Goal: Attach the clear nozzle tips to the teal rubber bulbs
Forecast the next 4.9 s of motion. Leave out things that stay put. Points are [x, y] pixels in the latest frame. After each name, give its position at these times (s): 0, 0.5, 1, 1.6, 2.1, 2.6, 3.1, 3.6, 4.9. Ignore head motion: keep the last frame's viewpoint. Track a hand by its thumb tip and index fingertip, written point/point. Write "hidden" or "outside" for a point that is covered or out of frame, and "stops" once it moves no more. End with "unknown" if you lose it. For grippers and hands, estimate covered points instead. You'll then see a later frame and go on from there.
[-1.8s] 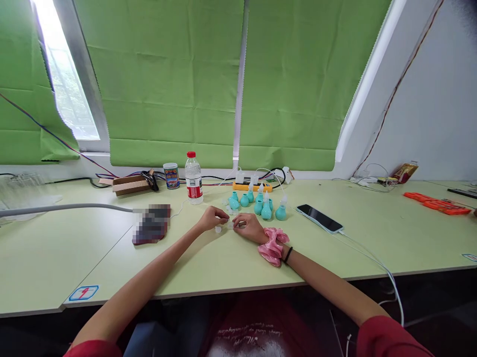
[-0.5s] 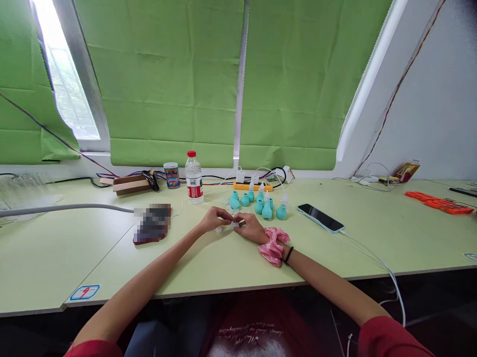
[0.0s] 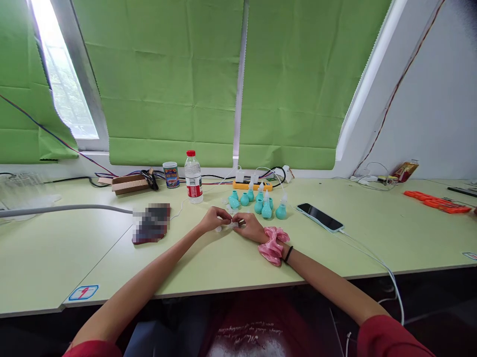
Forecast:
teal rubber bulb: [234, 203] [234, 203] [234, 203] [234, 203] [234, 203] [234, 203] [234, 203] [234, 203] [239, 218]
clear nozzle base: [233, 224] [233, 224] [232, 224] [233, 224] [233, 224] [232, 224] [234, 223] [234, 224] [224, 211]
left hand: [231, 222]/[232, 220] [232, 222]/[232, 221] [231, 221]/[232, 220] [231, 222]/[233, 221] [231, 220]/[233, 220] [232, 221]/[233, 220] [233, 220]/[234, 218] [234, 222]/[234, 221] [227, 206]/[227, 209]
right hand: [236, 228]/[232, 224] [236, 228]/[232, 224] [236, 228]/[231, 224] [235, 228]/[231, 225] [235, 228]/[231, 225] [235, 227]/[231, 225] [234, 228]/[231, 221] [234, 228]/[231, 218] [238, 223]/[239, 215]

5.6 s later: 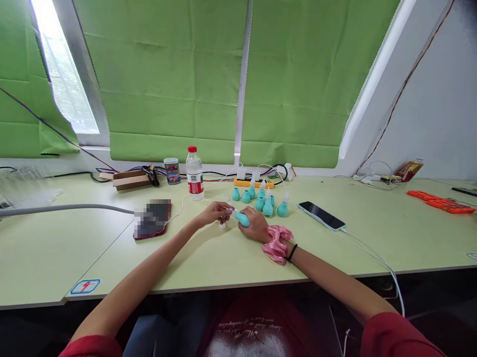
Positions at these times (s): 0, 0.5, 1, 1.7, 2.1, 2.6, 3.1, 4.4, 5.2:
teal rubber bulb: [243, 219] [245, 220] [249, 222] [249, 218] [246, 217] [246, 218] [245, 218] hidden [246, 200]
clear nozzle base: [233, 212] [236, 216] [239, 217] [241, 211] [238, 214] [237, 213] [236, 212] hidden [250, 189]
translucent white nozzle tip: [223, 225] [223, 225] [223, 225] [223, 225] [225, 221] [227, 204] [229, 207] [234, 207] [252, 180]
left hand: [233, 212]/[236, 211] [235, 215]/[239, 213] [241, 216]/[241, 216] [229, 221]/[228, 221] [225, 227]/[230, 223] [230, 208]/[229, 205] [230, 209]/[229, 210] [232, 205]/[236, 207] [227, 220]/[227, 208]
right hand: [241, 222]/[238, 216] [242, 223]/[241, 221] [242, 223]/[249, 225] [241, 210]/[241, 217] [239, 216]/[240, 221] stops

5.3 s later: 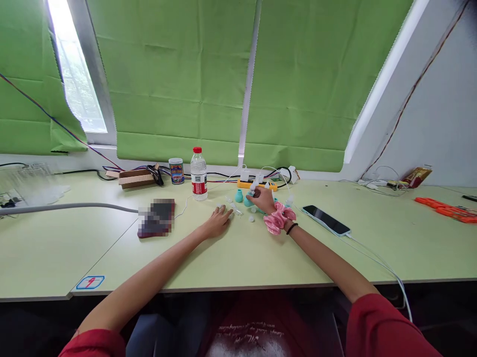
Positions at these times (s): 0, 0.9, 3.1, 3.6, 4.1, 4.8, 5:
translucent white nozzle tip: [256, 182] [248, 192] stops
left hand: [229, 222]/[234, 211] [229, 221]/[230, 212] [233, 221]/[235, 220] [234, 221]/[235, 221] [236, 222]/[238, 222] [234, 217]/[234, 219] [232, 215]/[233, 216]
right hand: [249, 196]/[251, 195] [242, 219]/[241, 214] unknown

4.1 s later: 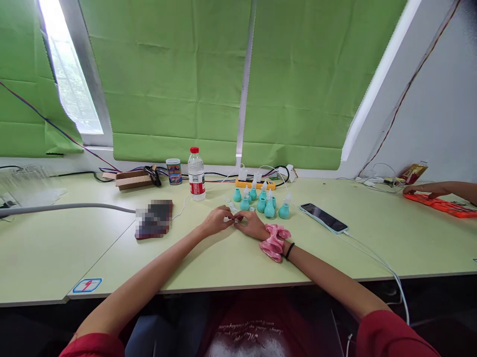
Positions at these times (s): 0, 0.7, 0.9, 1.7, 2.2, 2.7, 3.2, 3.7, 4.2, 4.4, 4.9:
left hand: [234, 221]/[236, 221] [232, 217]/[232, 219] [230, 214]/[231, 215] [199, 221]/[198, 219] [214, 217]/[216, 215] [229, 222]/[233, 220] [230, 223]/[234, 220] [232, 222]/[235, 220] [230, 218]/[236, 217] [229, 214]/[233, 211] unknown

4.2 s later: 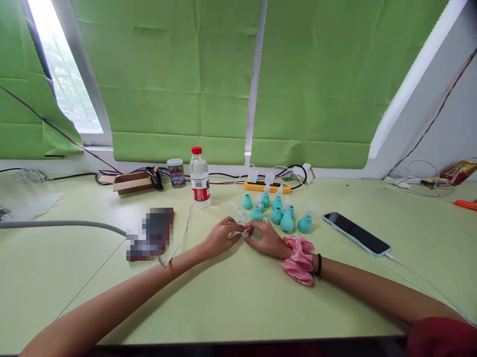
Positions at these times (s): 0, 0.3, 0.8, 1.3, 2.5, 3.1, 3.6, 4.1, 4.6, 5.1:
clear nozzle base: [244, 233] [243, 226] hidden hidden [239, 215] [238, 220] stops
right hand: [248, 237]/[243, 230] [246, 232]/[241, 223] [242, 230]/[242, 229] [238, 232]/[242, 229] [244, 219]/[242, 213] [243, 221]/[241, 216] stops

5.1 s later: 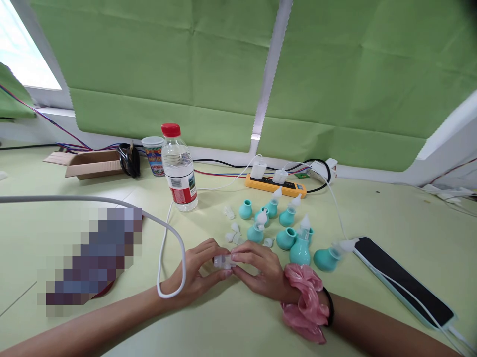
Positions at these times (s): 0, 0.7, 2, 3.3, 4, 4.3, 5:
clear nozzle base: [224, 262] [226, 260] [216, 249] [226, 260] [219, 261] [222, 258] [213, 243]
teal rubber bulb: [246, 210] [246, 210] [241, 203] [211, 269] [209, 261] [210, 259] [204, 252]
left hand: [229, 270]/[233, 259] [226, 267]/[234, 257] [222, 254]/[222, 243] [227, 271]/[221, 270] [220, 262]/[209, 272] [218, 259]/[210, 267] [220, 250]/[217, 241]
right hand: [235, 267]/[230, 262] [234, 266]/[231, 261] [243, 201]/[241, 199] [226, 270]/[220, 257] [222, 267]/[221, 262] [219, 267]/[219, 263] [233, 238]/[228, 236]

